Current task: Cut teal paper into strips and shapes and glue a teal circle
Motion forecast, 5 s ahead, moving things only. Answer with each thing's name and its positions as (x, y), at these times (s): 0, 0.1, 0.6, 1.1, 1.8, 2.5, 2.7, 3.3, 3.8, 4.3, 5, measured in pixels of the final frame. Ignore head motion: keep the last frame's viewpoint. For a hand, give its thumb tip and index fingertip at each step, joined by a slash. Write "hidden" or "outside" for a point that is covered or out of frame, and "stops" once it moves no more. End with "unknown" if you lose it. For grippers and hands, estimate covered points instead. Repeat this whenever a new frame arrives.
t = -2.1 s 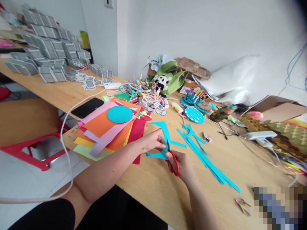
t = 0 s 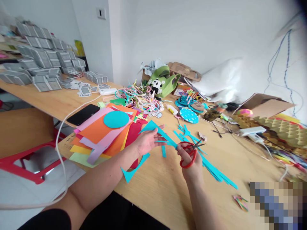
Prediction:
red-handled scissors: (190, 152) (191, 152) (184, 155) (186, 154) (182, 154) (170, 163) stops
teal paper piece: (163, 135) (162, 136) (165, 144) (167, 145) (165, 143) (161, 139) stops
left hand: (158, 128)/(164, 126) (159, 129)/(164, 126) (164, 142)/(173, 136) (160, 136)/(160, 124) (164, 142)/(162, 128) (161, 139)/(157, 125) stops
right hand: (179, 146)/(181, 146) (181, 145)/(183, 145) (176, 150)/(174, 148) (173, 149)/(176, 148) (172, 147)/(173, 148) (160, 155)/(164, 165) stops

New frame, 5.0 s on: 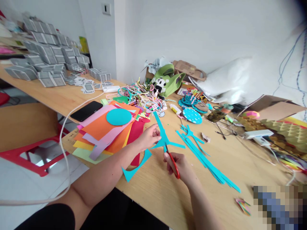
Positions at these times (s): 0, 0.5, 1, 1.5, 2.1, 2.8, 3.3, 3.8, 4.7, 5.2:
teal paper piece: (164, 139) (164, 139) (164, 139) (165, 140) (165, 142) (165, 142) (165, 142) (165, 143) stops
left hand: (162, 139)/(162, 125) (161, 138)/(162, 125) (163, 139)/(162, 126) (163, 141)/(162, 127) (165, 143)/(165, 129) (166, 142)/(164, 128) (166, 143)/(164, 129) (166, 143)/(165, 129) (165, 145)/(164, 130) (165, 145)/(167, 131)
right hand: (162, 153)/(166, 164) (163, 153)/(166, 165) (162, 153)/(166, 164) (162, 152)/(166, 164) (161, 154)/(166, 164) (161, 153)/(165, 164) (161, 153)/(165, 163) (161, 153)/(166, 163) (157, 160)/(165, 163) (157, 161)/(166, 164)

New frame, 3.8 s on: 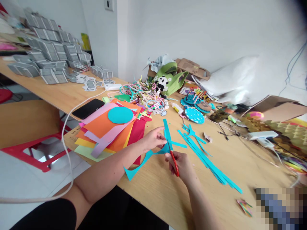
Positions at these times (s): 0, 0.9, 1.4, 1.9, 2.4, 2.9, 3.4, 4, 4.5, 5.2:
left hand: (168, 143)/(167, 128) (167, 144)/(166, 129) (167, 145)/(169, 131) (165, 134)/(171, 136) (167, 136)/(172, 140) (166, 137)/(172, 141) (166, 137)/(172, 140) (167, 139)/(173, 143) (165, 138)/(171, 144) (170, 149)/(174, 142)
right hand: (163, 152)/(167, 162) (159, 159)/(166, 163) (158, 160)/(167, 163) (158, 160)/(167, 163) (158, 160)/(168, 164) (159, 158)/(169, 165) (162, 157)/(168, 167) (163, 157)/(169, 166) (166, 155)/(166, 166) (163, 156)/(169, 166)

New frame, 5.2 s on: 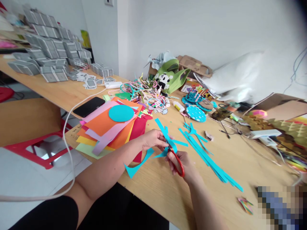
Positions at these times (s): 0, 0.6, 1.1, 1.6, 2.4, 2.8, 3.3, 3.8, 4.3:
red-handled scissors: (176, 160) (176, 161) (174, 163) (173, 164) (177, 161) (182, 167) stops
teal paper piece: (168, 141) (168, 142) (165, 144) (166, 144) (171, 145) stops
left hand: (171, 147)/(175, 140) (171, 133)/(168, 142) (171, 136)/(166, 145) (170, 137)/(163, 144) (169, 139)/(164, 144) (168, 138)/(165, 144) (171, 140)/(165, 146) (171, 142)/(165, 148) (171, 142)/(166, 149)
right hand: (164, 154)/(170, 164) (164, 156)/(172, 169) (161, 160)/(171, 169) (162, 160)/(169, 169) (166, 160)/(174, 172) (171, 169)/(179, 177) (172, 165)/(178, 174) (172, 163)/(176, 172) (171, 163)/(177, 172)

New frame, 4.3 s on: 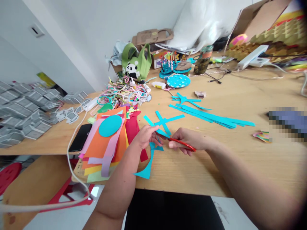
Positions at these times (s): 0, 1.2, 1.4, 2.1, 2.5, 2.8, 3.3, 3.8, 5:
red-handled scissors: (178, 142) (195, 127) (194, 148) (195, 157) stops
teal paper piece: (161, 132) (174, 129) stops
curved teal paper scrap: (148, 169) (148, 169) (148, 169) (150, 147) (196, 148) (270, 150) (218, 143) (221, 145) (221, 145)
left hand: (162, 126)/(162, 135) (137, 115)/(141, 115) (130, 114)/(136, 114) (131, 114)/(137, 115) (132, 113)/(139, 114) (152, 120)/(166, 124) (154, 122)/(167, 121) (159, 124)/(168, 124) (163, 126)/(170, 127)
right hand: (167, 148)/(180, 150) (183, 127)/(192, 130) (193, 149)/(196, 149) (147, 179)/(147, 175) (192, 137)/(192, 143) (187, 142)/(184, 130) (215, 140)/(212, 139) (194, 105)/(194, 107) (175, 98)/(176, 97)

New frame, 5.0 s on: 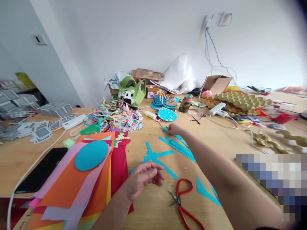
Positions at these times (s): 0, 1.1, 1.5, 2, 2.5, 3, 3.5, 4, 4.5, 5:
branched teal paper scrap: (167, 130) (244, 218) stops
thin teal paper strip: (180, 139) (180, 139) (179, 137) (182, 130) (183, 132) (186, 136) (216, 183) (174, 185) (165, 176) (199, 191)
left hand: (157, 169)/(163, 169) (159, 171)/(164, 171) (157, 170)/(163, 170) (148, 159)/(152, 161) (144, 156)/(147, 157) (146, 158)/(149, 159) (149, 160)/(151, 160) (170, 186)/(168, 176) (155, 164)/(155, 173) (174, 187)/(174, 180)
right hand: (165, 130)/(166, 130) (205, 165)/(203, 164) (174, 134)/(175, 131) (183, 132)/(185, 133) (181, 136)/(182, 138) (183, 137)/(186, 138) (222, 190)/(229, 191) (185, 188)/(188, 187) (194, 194)/(186, 197) (195, 189)/(188, 188)

